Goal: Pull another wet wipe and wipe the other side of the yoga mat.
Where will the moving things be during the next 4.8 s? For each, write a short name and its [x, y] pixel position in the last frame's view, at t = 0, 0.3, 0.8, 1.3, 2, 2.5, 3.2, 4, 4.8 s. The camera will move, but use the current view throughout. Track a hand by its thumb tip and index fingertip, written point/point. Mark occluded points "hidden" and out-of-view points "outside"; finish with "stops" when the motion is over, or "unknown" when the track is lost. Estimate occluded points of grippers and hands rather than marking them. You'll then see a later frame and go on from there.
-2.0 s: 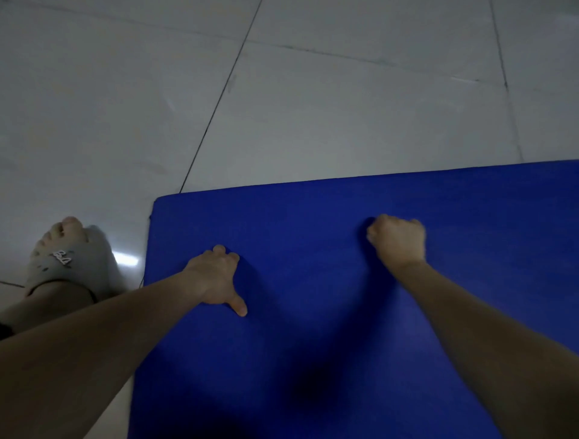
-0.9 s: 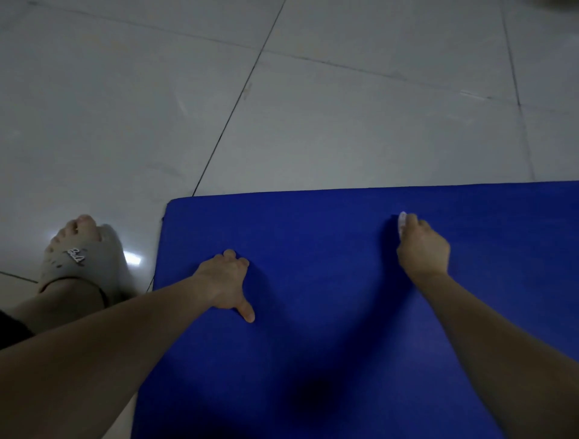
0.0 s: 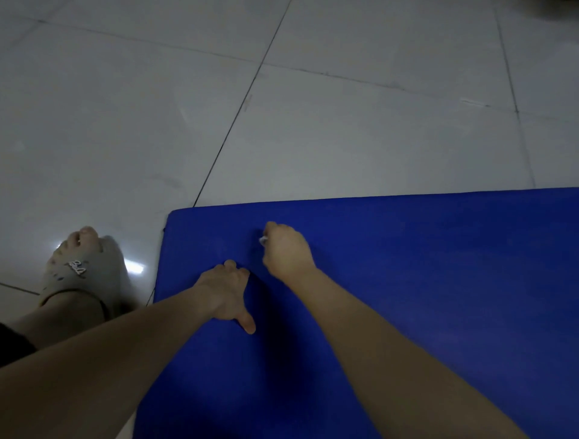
white wet wipe: [263, 240] [375, 234] [318, 223] [358, 223] [257, 227] [402, 214] [374, 208] [266, 220] [263, 176]
left hand: [258, 332]/[245, 275] [259, 333]/[246, 276] [258, 333]/[244, 275] [259, 334]/[247, 277] [259, 332]/[245, 281] [259, 332]/[247, 275] [259, 332]/[247, 280] [258, 308]/[234, 292] [173, 244]/[162, 222]
right hand: [271, 243]/[272, 241] [379, 227]/[389, 236] [328, 231]/[328, 229] [362, 226]/[369, 225] [268, 232]/[269, 228] [406, 215]/[415, 219] [380, 210]/[388, 207] [272, 221]/[275, 218] [267, 173]/[263, 188]

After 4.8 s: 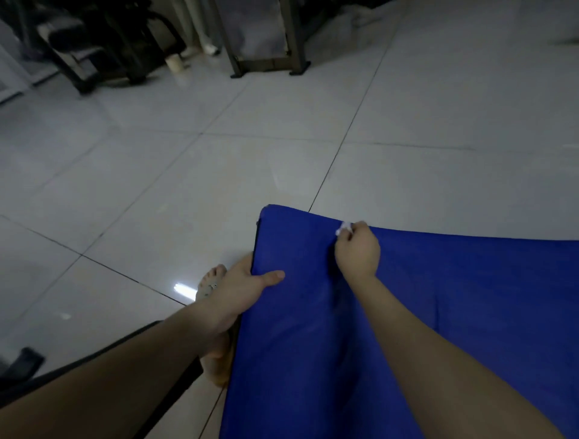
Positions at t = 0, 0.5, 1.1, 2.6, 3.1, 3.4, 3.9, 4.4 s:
blue yoga mat: [434, 321] outside hidden outside outside outside outside outside
white wet wipe: [345, 228] [277, 169] [344, 146] [390, 225] [427, 295] [413, 252] [357, 248] [399, 272]
left hand: [288, 270]/[281, 257] [312, 274]/[304, 226] [338, 271]/[337, 222] [321, 196]/[345, 214] [305, 197]/[344, 217] [336, 204]/[372, 227] [325, 206]/[362, 229] [357, 227]/[388, 250]
right hand: [348, 226]/[344, 237] [270, 170]/[287, 183] [347, 147]/[350, 185] [397, 214]/[386, 251] [430, 297]/[433, 307] [424, 240]/[409, 274] [366, 236]/[375, 264] [412, 262]/[398, 288]

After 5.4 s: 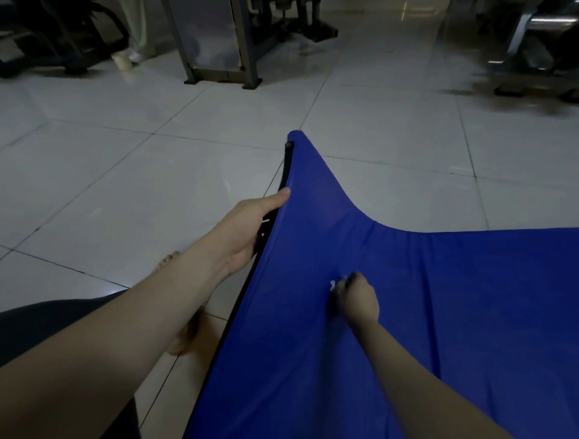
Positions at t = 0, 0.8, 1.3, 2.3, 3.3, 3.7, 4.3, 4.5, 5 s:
blue yoga mat: [412, 321] [421, 322] [409, 325] [406, 328] [400, 337] [400, 340] [407, 345] [418, 344] [417, 359]
white wet wipe: [336, 285] [317, 227] [332, 274] [311, 265] [249, 262] [327, 299] [339, 321] [350, 306] [224, 249]
left hand: [289, 191]/[301, 204] [297, 192]/[309, 195] [280, 187]/[294, 195] [272, 188]/[285, 200] [269, 187]/[275, 203] [272, 190]/[281, 201] [268, 185]/[276, 196] [277, 167]/[282, 179] [254, 133]/[266, 152]
right hand: [340, 277]/[347, 290] [326, 220]/[312, 234] [334, 270]/[337, 281] [314, 262]/[321, 280] [255, 260]/[263, 275] [328, 289]/[327, 313] [339, 303]/[336, 336] [349, 292]/[349, 326] [240, 245]/[236, 252]

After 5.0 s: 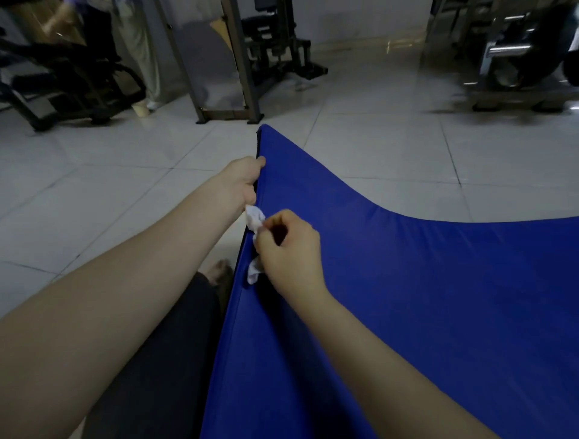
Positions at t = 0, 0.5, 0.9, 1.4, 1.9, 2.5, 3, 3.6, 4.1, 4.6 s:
blue yoga mat: [398, 312] [396, 310] [389, 303] [397, 313] [398, 314] [403, 312] [406, 316] [413, 321] [405, 328] [402, 324]
white wet wipe: [254, 231] [306, 256] [311, 243] [333, 278] [247, 286] [305, 281] [346, 320] [316, 296] [296, 302] [314, 294]
left hand: [267, 158]/[276, 171] [291, 186]/[291, 197] [288, 173]/[290, 189] [280, 173]/[280, 187] [283, 170]/[285, 185] [289, 172]/[292, 184] [281, 174]/[284, 185] [294, 205]/[296, 203] [292, 213]/[292, 217] [298, 189]/[294, 197]
right hand: [265, 228]/[262, 233] [313, 254]/[314, 266] [316, 234]/[316, 255] [339, 280]/[345, 290] [242, 243]/[251, 266] [315, 270]/[313, 292] [346, 317]/[351, 331] [317, 303]/[323, 310] [294, 294]/[300, 302] [323, 289]/[319, 303]

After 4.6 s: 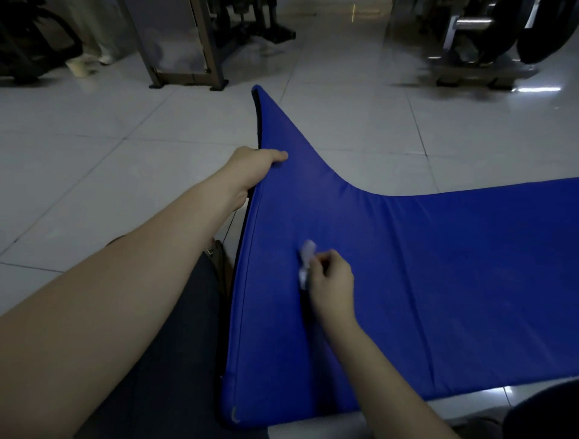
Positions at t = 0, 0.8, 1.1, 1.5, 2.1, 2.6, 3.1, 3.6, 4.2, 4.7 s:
white wet wipe: [306, 262] [289, 257] [297, 278] [298, 267] [349, 304] [252, 274] [293, 264] [343, 309] [307, 305] [247, 319]
left hand: [286, 152]/[280, 161] [282, 152]/[280, 158] [275, 152]/[270, 158] [278, 152]/[275, 158] [279, 153]/[276, 157] [275, 152]/[270, 156] [274, 150]/[269, 155] [272, 154]/[269, 156] [268, 153]/[262, 155] [268, 153]/[263, 154]
right hand: [315, 257]/[312, 272] [296, 254]/[289, 267] [303, 278]/[300, 291] [306, 274]/[295, 276] [350, 299]/[351, 313] [265, 280]/[270, 292] [301, 276]/[302, 290] [342, 300]/[349, 330] [304, 297]/[320, 327] [243, 331]/[262, 355]

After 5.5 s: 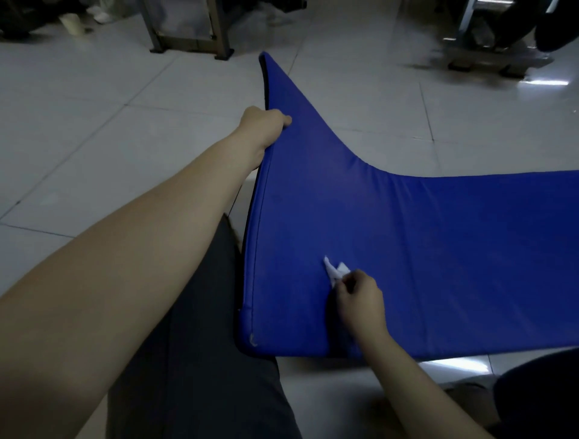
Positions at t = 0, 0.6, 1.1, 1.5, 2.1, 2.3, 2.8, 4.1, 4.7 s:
blue yoga mat: [403, 262] [419, 268] [411, 262] [408, 258] [412, 263] [413, 263] [410, 259] [448, 243] [381, 186]
white wet wipe: [336, 272] [334, 285] [329, 250] [302, 244] [302, 246] [343, 264] [345, 273] [353, 231] [312, 59]
left hand: [289, 121]/[280, 124] [307, 170]/[302, 168] [294, 135]/[287, 147] [298, 134]/[294, 140] [298, 135]/[295, 141] [296, 134]/[293, 140] [290, 133]/[286, 137] [292, 123]/[290, 131] [325, 135]/[316, 140]
right hand: [339, 277]/[340, 289] [329, 280]/[338, 301] [331, 255]/[336, 270] [307, 251]/[308, 261] [306, 249]/[309, 258] [350, 260]/[354, 282] [349, 270]/[355, 293] [360, 233]/[367, 247] [320, 56]/[311, 61]

